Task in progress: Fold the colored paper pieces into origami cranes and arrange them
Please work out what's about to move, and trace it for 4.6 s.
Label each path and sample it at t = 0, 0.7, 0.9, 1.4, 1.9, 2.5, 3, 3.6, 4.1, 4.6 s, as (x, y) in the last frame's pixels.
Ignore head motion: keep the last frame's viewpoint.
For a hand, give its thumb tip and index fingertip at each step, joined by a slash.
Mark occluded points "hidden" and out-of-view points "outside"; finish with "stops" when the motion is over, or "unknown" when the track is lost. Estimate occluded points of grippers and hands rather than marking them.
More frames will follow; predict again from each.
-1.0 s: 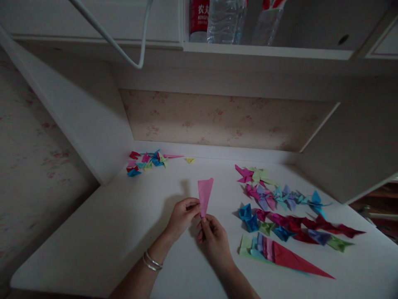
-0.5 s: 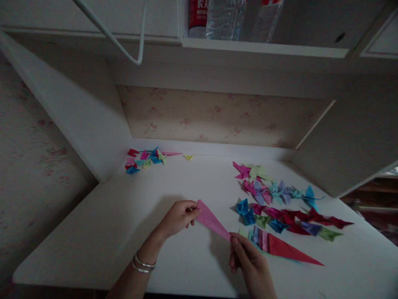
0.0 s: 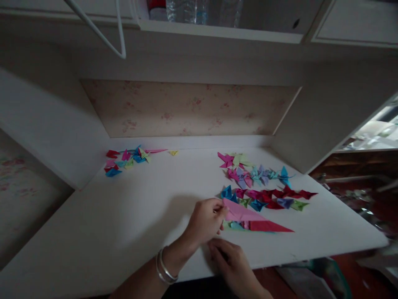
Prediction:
pink paper airplane: (239, 213) (269, 221) (269, 221) (264, 218) stops
light green origami crane: (144, 154) (144, 154) (144, 154) (144, 154) (144, 154) (144, 154) (144, 154) (144, 153) (146, 155) (156, 155)
left hand: (227, 208)/(229, 214) (262, 224)/(264, 230) (263, 224)/(264, 232) (218, 205)/(220, 206) (174, 192)/(175, 194) (171, 191)/(173, 193) (170, 191)/(172, 193) (147, 157)/(146, 156) (144, 156)/(143, 156) (152, 153)/(152, 156)
right hand: (213, 249)/(208, 255) (215, 264)/(208, 255) (215, 265)/(209, 255) (207, 254)/(202, 256) (175, 219)/(170, 225) (169, 197)/(166, 201) (167, 200)/(163, 203) (170, 198)/(167, 202) (171, 198)/(168, 201) (172, 194)/(170, 196)

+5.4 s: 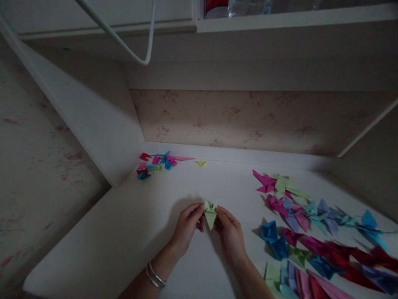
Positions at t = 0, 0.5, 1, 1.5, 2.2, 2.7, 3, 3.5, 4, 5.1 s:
light green origami crane: (211, 213) (212, 213) (213, 213) (212, 212) (219, 215) (211, 219) (219, 218) (260, 202) (262, 200) (264, 203)
left hand: (204, 207)/(209, 210) (207, 213)/(210, 208) (207, 212)/(211, 208) (207, 212)/(210, 207) (213, 217)/(215, 213) (208, 212)/(211, 211) (211, 215)/(213, 213) (214, 221)/(215, 220) (215, 222)/(215, 222) (215, 224)/(216, 224)
right hand: (217, 210)/(212, 208) (219, 210)/(214, 209) (219, 210)/(214, 209) (219, 210)/(213, 209) (220, 210)/(219, 208) (214, 214)/(213, 209) (228, 215)/(225, 216) (265, 197)/(261, 199) (270, 199)/(264, 197) (214, 239)/(210, 243)

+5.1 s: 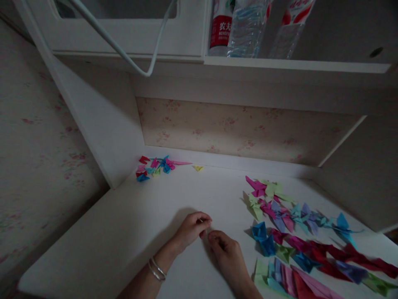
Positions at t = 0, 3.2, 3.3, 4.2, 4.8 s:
blue origami boat: (142, 179) (142, 178) (146, 180) (212, 212) (213, 213)
left hand: (212, 222)/(212, 223) (141, 182)/(140, 183) unknown
right hand: (210, 235)/(206, 240) (213, 236)/(208, 240) (213, 235)/(208, 239) (219, 211)/(214, 205) (222, 212)/(217, 208)

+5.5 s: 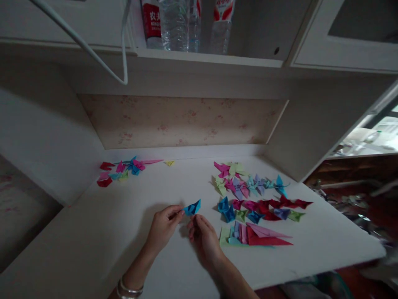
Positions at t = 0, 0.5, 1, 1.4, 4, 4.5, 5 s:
blue origami boat: (193, 208) (282, 232) (328, 229) (319, 215) hidden (302, 213) (302, 213)
left hand: (185, 211)/(185, 209) (271, 230)/(275, 232) (321, 235)/(317, 236) (325, 233)/(325, 236) (158, 202)/(161, 206) (158, 200)/(161, 204) (157, 199)/(160, 201)
right hand: (197, 216)/(193, 221) (202, 280)/(199, 273) unknown

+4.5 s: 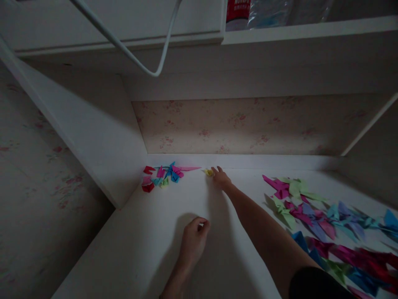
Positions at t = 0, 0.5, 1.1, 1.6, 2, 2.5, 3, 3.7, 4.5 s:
yellow origami boat: (208, 173) (212, 180) (234, 247) (236, 244) (239, 243) (238, 241) (232, 230) (277, 233) (279, 237)
left hand: (208, 221)/(210, 225) (208, 220)/(209, 222) (235, 247)/(235, 243) (233, 241)/(232, 235) (233, 240)/(232, 237) (231, 238)/(229, 237) (228, 234)/(225, 233) (273, 233)/(271, 233) (233, 236)/(231, 250)
right hand: (211, 177)/(212, 171) (216, 184)/(215, 184) (249, 250)/(242, 247) (253, 247)/(247, 242) (256, 247)/(251, 241) (257, 246)/(255, 237) (246, 285)/(246, 294) outside (248, 254)/(246, 268)

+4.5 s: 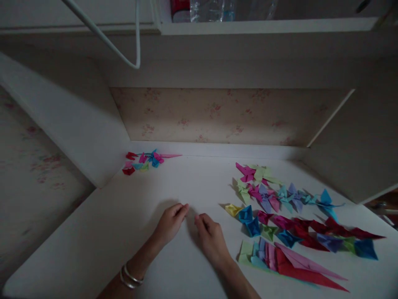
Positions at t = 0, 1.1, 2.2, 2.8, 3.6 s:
pink paper airplane: (169, 156) (169, 156) (168, 156) (166, 154) (189, 199)
left hand: (188, 205)/(186, 217) (189, 212)/(188, 224) (191, 215)/(194, 221) (189, 214)/(193, 220) (187, 203)/(189, 208)
right hand: (196, 217)/(195, 228) (189, 220)/(189, 232) (166, 161)/(169, 158) (163, 161)/(166, 158) (191, 201)/(191, 197)

